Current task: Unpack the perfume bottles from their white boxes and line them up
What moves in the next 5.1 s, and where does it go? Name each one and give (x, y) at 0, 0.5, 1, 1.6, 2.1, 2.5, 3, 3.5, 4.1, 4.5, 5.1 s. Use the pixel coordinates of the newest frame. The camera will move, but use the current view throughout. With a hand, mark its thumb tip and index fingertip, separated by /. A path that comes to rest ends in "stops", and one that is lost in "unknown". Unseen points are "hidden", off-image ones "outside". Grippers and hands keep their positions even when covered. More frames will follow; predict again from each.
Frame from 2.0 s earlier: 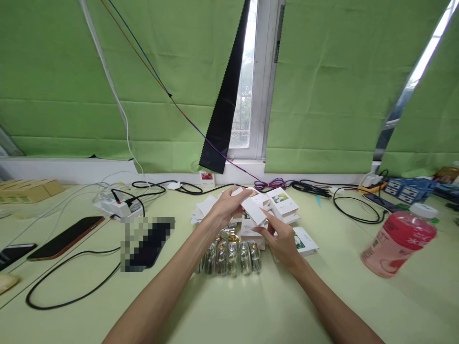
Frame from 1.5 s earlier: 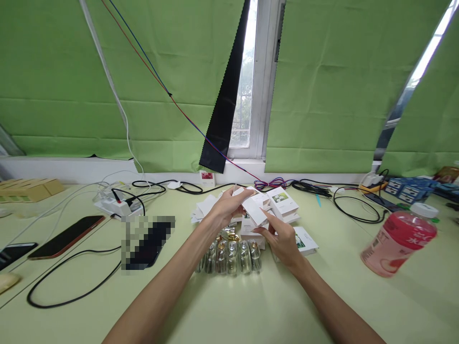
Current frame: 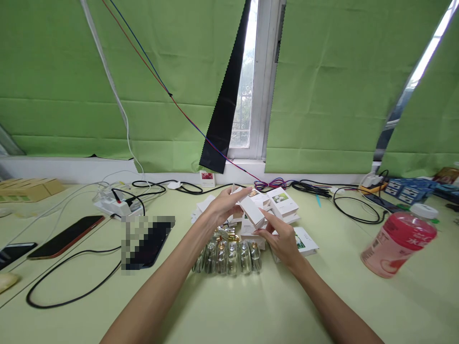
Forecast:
left hand: (256, 188)/(252, 193) (257, 188)/(253, 194) (259, 189)/(251, 197) (257, 190)/(252, 199) (256, 191)/(253, 196) (256, 189)/(254, 196) (256, 188)/(254, 195) (256, 189)/(252, 197) (257, 185)/(249, 193) (258, 185)/(247, 190) (250, 189)/(239, 192)

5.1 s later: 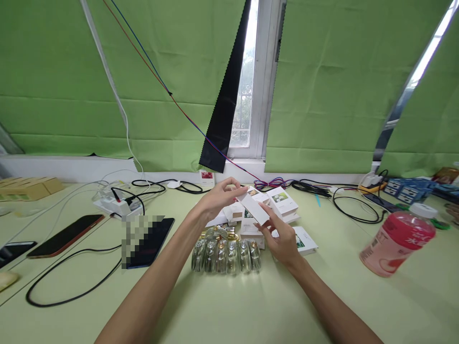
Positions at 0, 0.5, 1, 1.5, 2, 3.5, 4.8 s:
left hand: (250, 188)/(239, 191) (249, 189)/(239, 200) (250, 190)/(239, 200) (249, 192)/(242, 194) (249, 207)/(250, 192) (249, 207)/(240, 195) (253, 203)/(251, 189)

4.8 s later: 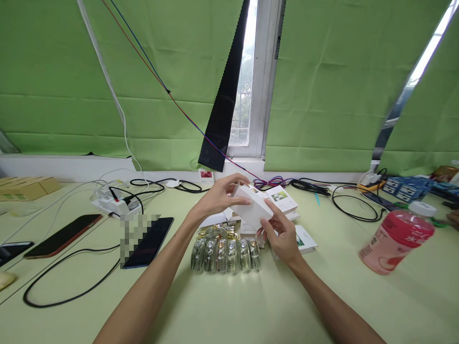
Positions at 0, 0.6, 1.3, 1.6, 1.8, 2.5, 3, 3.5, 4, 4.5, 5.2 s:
white perfume box: (253, 206) (254, 207) (261, 198) (261, 200) (262, 201) (262, 202) (260, 199) (259, 200) (232, 176) (234, 179) (235, 179)
white perfume box with green flower picture: (247, 227) (247, 227) (247, 227) (247, 227) (247, 227) (247, 227) (247, 227) (247, 227) (247, 227) (252, 217) (252, 217)
left hand: (252, 202)/(250, 188) (254, 199)/(256, 187) (260, 198)/(253, 182) (270, 207)/(266, 193) (275, 212)/(271, 200) (282, 226)/(276, 204) (282, 222)/(276, 203) (280, 220)/(272, 199) (253, 187)/(237, 174) (254, 191)/(237, 178) (255, 191)/(238, 179)
right hand: (262, 220)/(263, 200) (263, 218)/(265, 199) (274, 206)/(272, 203) (275, 206)/(272, 205) (275, 206)/(273, 206) (273, 207)/(269, 209) (273, 205)/(267, 209) (272, 205)/(264, 213) (266, 212)/(267, 212) (260, 221)/(263, 216) (261, 220)/(262, 214)

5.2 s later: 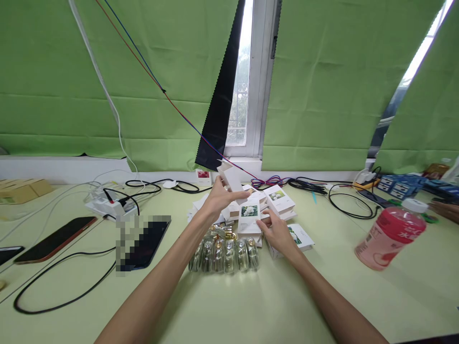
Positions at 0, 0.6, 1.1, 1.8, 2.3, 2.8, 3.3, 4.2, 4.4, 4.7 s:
white perfume box: (232, 180) (232, 180) (232, 179) (232, 180) (233, 180) (231, 179) (225, 178) (219, 184) (218, 186) (217, 191)
white perfume box with green flower picture: (250, 217) (250, 217) (250, 217) (250, 215) (251, 216) (252, 217) (252, 214) (259, 202) (260, 202) (270, 197)
left hand: (252, 191)/(235, 179) (251, 192)/(235, 178) (251, 192)/(235, 179) (251, 192)/(236, 179) (251, 192)/(236, 179) (249, 192)/(235, 177) (245, 190)/(228, 175) (232, 204)/(213, 178) (226, 208)/(214, 185) (222, 212)/(213, 190)
right hand: (258, 220)/(259, 214) (258, 222)/(259, 211) (258, 222)/(260, 209) (258, 218)/(261, 210) (260, 218)/(261, 212) (259, 221)/(261, 211) (260, 216)/(264, 210) (270, 206)/(272, 206) (270, 206)/(272, 205) (281, 202)/(284, 202)

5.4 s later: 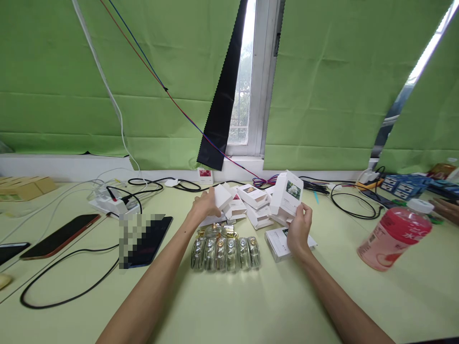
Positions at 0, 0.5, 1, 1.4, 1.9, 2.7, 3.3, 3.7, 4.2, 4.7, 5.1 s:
white perfume box with green flower picture: (288, 196) (258, 207) (259, 206) (264, 200) (264, 197) (260, 195) stops
left hand: (220, 217)/(214, 193) (222, 221)/(218, 196) (224, 223)/(218, 193) (237, 208)/(230, 186) (255, 218)/(265, 199) (257, 211)/(261, 195) (256, 221)/(262, 195) (256, 216)/(261, 194) (255, 214)/(260, 194) (254, 215)/(258, 187) (254, 215)/(255, 182)
right hand: (300, 204)/(297, 204) (271, 206)/(271, 208) (273, 205)/(272, 208) (275, 203)/(276, 203) (276, 202)/(276, 200) (272, 206)/(267, 198) (270, 207)/(266, 198) (273, 205)/(266, 198) (264, 213)/(264, 198) stops

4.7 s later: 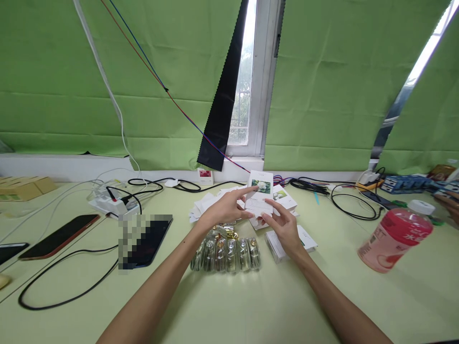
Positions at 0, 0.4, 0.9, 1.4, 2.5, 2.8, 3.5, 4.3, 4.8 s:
white perfume box with green flower picture: (260, 193) (260, 192) (260, 192) (260, 193) (258, 192) (251, 203) (252, 214) (251, 218) (249, 218)
left hand: (254, 216)/(259, 188) (254, 216)/(256, 182) (256, 220)/(259, 185) (255, 217)/(260, 187) (254, 213)/(249, 175) (254, 203)/(246, 177) (254, 188)/(253, 202) (243, 210)/(246, 206) (243, 211)/(239, 206)
right hand: (264, 214)/(265, 200) (264, 213)/(265, 199) (265, 212)/(264, 200) (265, 211)/(264, 200) (266, 212)/(273, 192) (260, 218)/(269, 196) (252, 231)/(261, 202) (258, 222)/(256, 211) (257, 222)/(263, 219)

